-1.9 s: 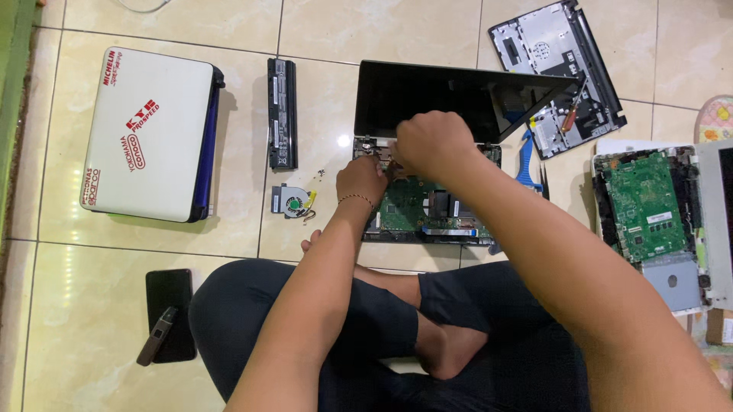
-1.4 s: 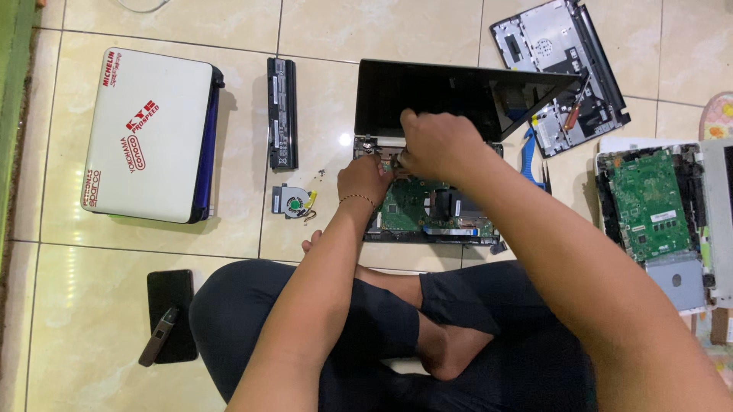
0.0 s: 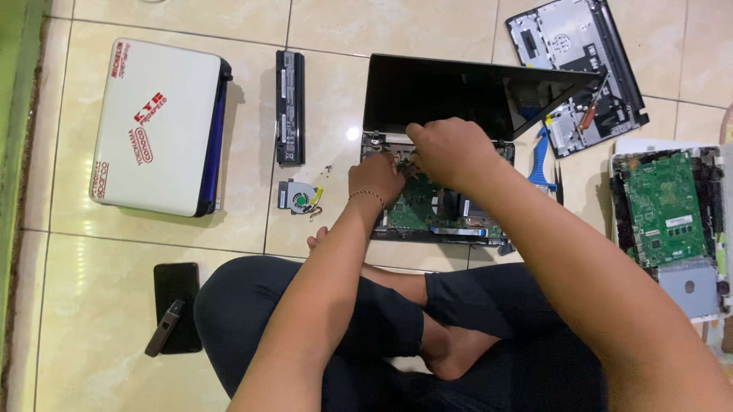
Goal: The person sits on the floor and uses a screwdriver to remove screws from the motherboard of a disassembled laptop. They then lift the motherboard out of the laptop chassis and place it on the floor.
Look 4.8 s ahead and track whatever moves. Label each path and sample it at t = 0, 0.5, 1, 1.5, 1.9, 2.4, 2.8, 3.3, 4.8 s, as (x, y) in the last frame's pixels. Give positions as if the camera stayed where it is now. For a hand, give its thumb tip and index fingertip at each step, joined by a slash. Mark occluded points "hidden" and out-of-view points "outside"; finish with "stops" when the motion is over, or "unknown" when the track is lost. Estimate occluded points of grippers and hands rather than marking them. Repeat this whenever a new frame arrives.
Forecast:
black and silver precision screwdriver: (410, 161) (446, 156) (444, 158) (429, 162) (425, 163) (423, 163) (422, 163) (438, 166) (418, 271)
left hand: (400, 173)/(396, 179) (411, 170)/(396, 168) (412, 169)/(398, 171) (410, 171)/(400, 173) (409, 169)/(399, 172) (408, 168)/(397, 168) (407, 169)/(397, 172) (408, 176)/(399, 178) (383, 196)/(380, 195)
right hand: (420, 159)/(418, 135) (452, 155)/(462, 144) (453, 157)/(461, 146) (435, 167)/(443, 155) (436, 160)/(451, 146) (432, 158)/(442, 139) (431, 162)/(436, 140) (446, 176)/(452, 166) (456, 209)/(471, 183)

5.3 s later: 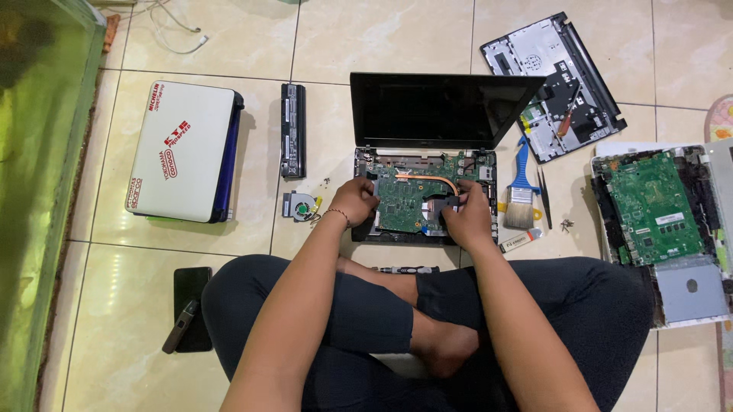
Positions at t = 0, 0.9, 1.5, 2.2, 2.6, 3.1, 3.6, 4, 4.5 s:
green motherboard with copper heat pipe: (413, 192) (418, 199) (424, 186) (411, 194) (413, 185) (426, 192) (424, 193) (426, 194) (416, 213)
left hand: (375, 200)/(374, 194) (380, 202)/(375, 192) (392, 190)/(387, 187) (387, 193)/(381, 190) (445, 229)/(443, 201) (358, 182)/(357, 173) (358, 191)/(360, 179) (351, 205)/(353, 203) (350, 207)/(352, 206)
right hand: (449, 210)/(460, 186) (448, 212)/(472, 188) (453, 199)/(478, 174) (442, 211)/(447, 186) (441, 217)/(430, 199) (473, 193)/(465, 187) (466, 192)/(465, 190) (466, 194)/(465, 192) (455, 208)/(453, 207)

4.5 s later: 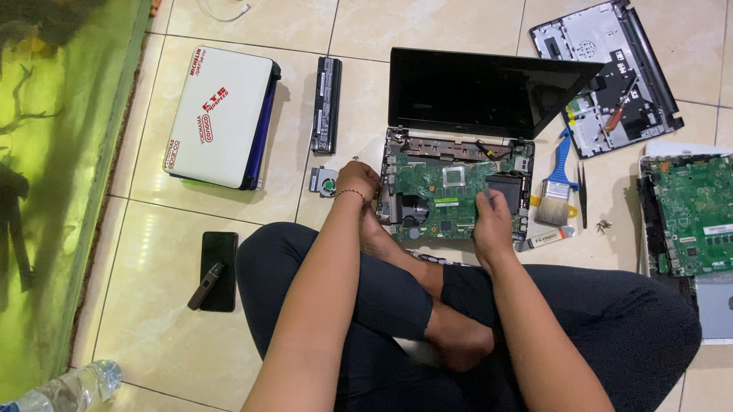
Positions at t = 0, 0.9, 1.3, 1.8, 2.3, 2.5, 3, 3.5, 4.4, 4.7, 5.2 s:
green motherboard with copper heat pipe: (444, 195) (442, 182) (441, 187) (443, 183) stops
right hand: (485, 193)/(483, 192) (473, 186)/(471, 187) (473, 189)/(472, 191) (473, 185)/(471, 187) (472, 183)/(468, 184) (469, 184)/(466, 183) (467, 188)/(471, 187) (468, 182)/(464, 181) (460, 184)/(473, 180) (457, 187)/(470, 184) (453, 185)/(473, 178)

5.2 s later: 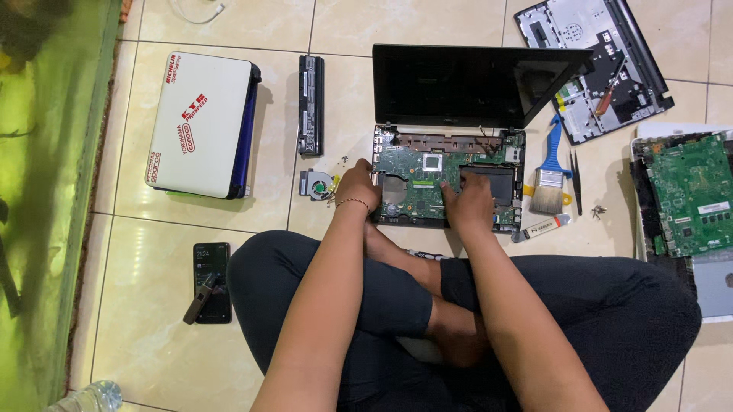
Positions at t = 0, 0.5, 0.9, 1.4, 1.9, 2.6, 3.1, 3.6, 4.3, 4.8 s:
left hand: (380, 189)/(372, 173) (444, 211)/(455, 185) (443, 214)/(453, 187) (435, 214)/(448, 190) (429, 224)/(445, 191) (436, 213)/(443, 190) (437, 209)/(443, 177) (443, 213)/(454, 183) (451, 208)/(458, 187) (450, 209)/(458, 186)
right hand: (444, 184)/(463, 175) (474, 179)/(477, 171) (485, 174)/(475, 157) (486, 189)/(487, 180) (474, 223)/(474, 219) (465, 225)/(470, 219) (456, 201)/(459, 168) (471, 190)/(468, 165) (490, 167)/(486, 160) (483, 170)/(481, 162)

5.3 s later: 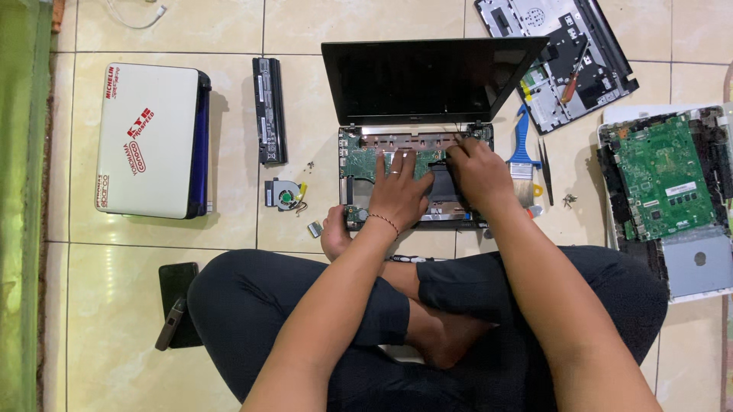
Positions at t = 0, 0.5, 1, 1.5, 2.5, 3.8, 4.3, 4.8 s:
left hand: (425, 197)/(429, 179) (429, 197)/(430, 184) (434, 171)/(435, 159) (432, 167)/(433, 163) (433, 165)/(432, 163) (435, 164)/(434, 160) (436, 163)/(430, 164) (438, 162)/(429, 166)

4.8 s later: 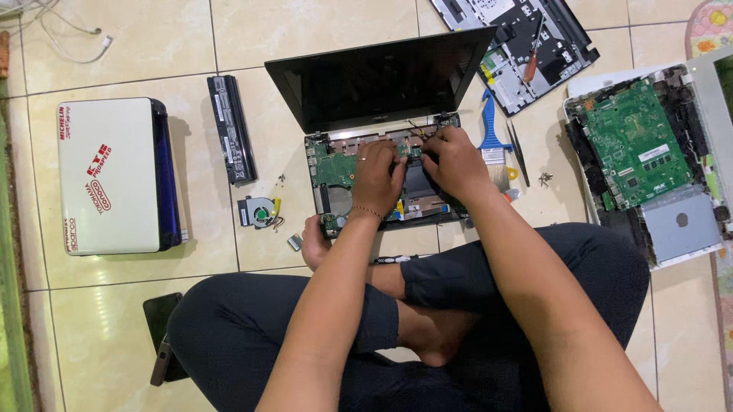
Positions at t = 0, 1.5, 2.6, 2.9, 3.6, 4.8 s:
left hand: (406, 158)/(397, 163) (405, 159)/(396, 166) (402, 167)/(403, 160) (401, 167)/(403, 161) (401, 174)/(401, 157) (383, 250)/(366, 240)
right hand: (427, 156)/(425, 149) (422, 157)/(423, 152) (421, 159)/(423, 154) (417, 162)/(415, 150) (421, 166)/(416, 146) (385, 210)/(379, 188)

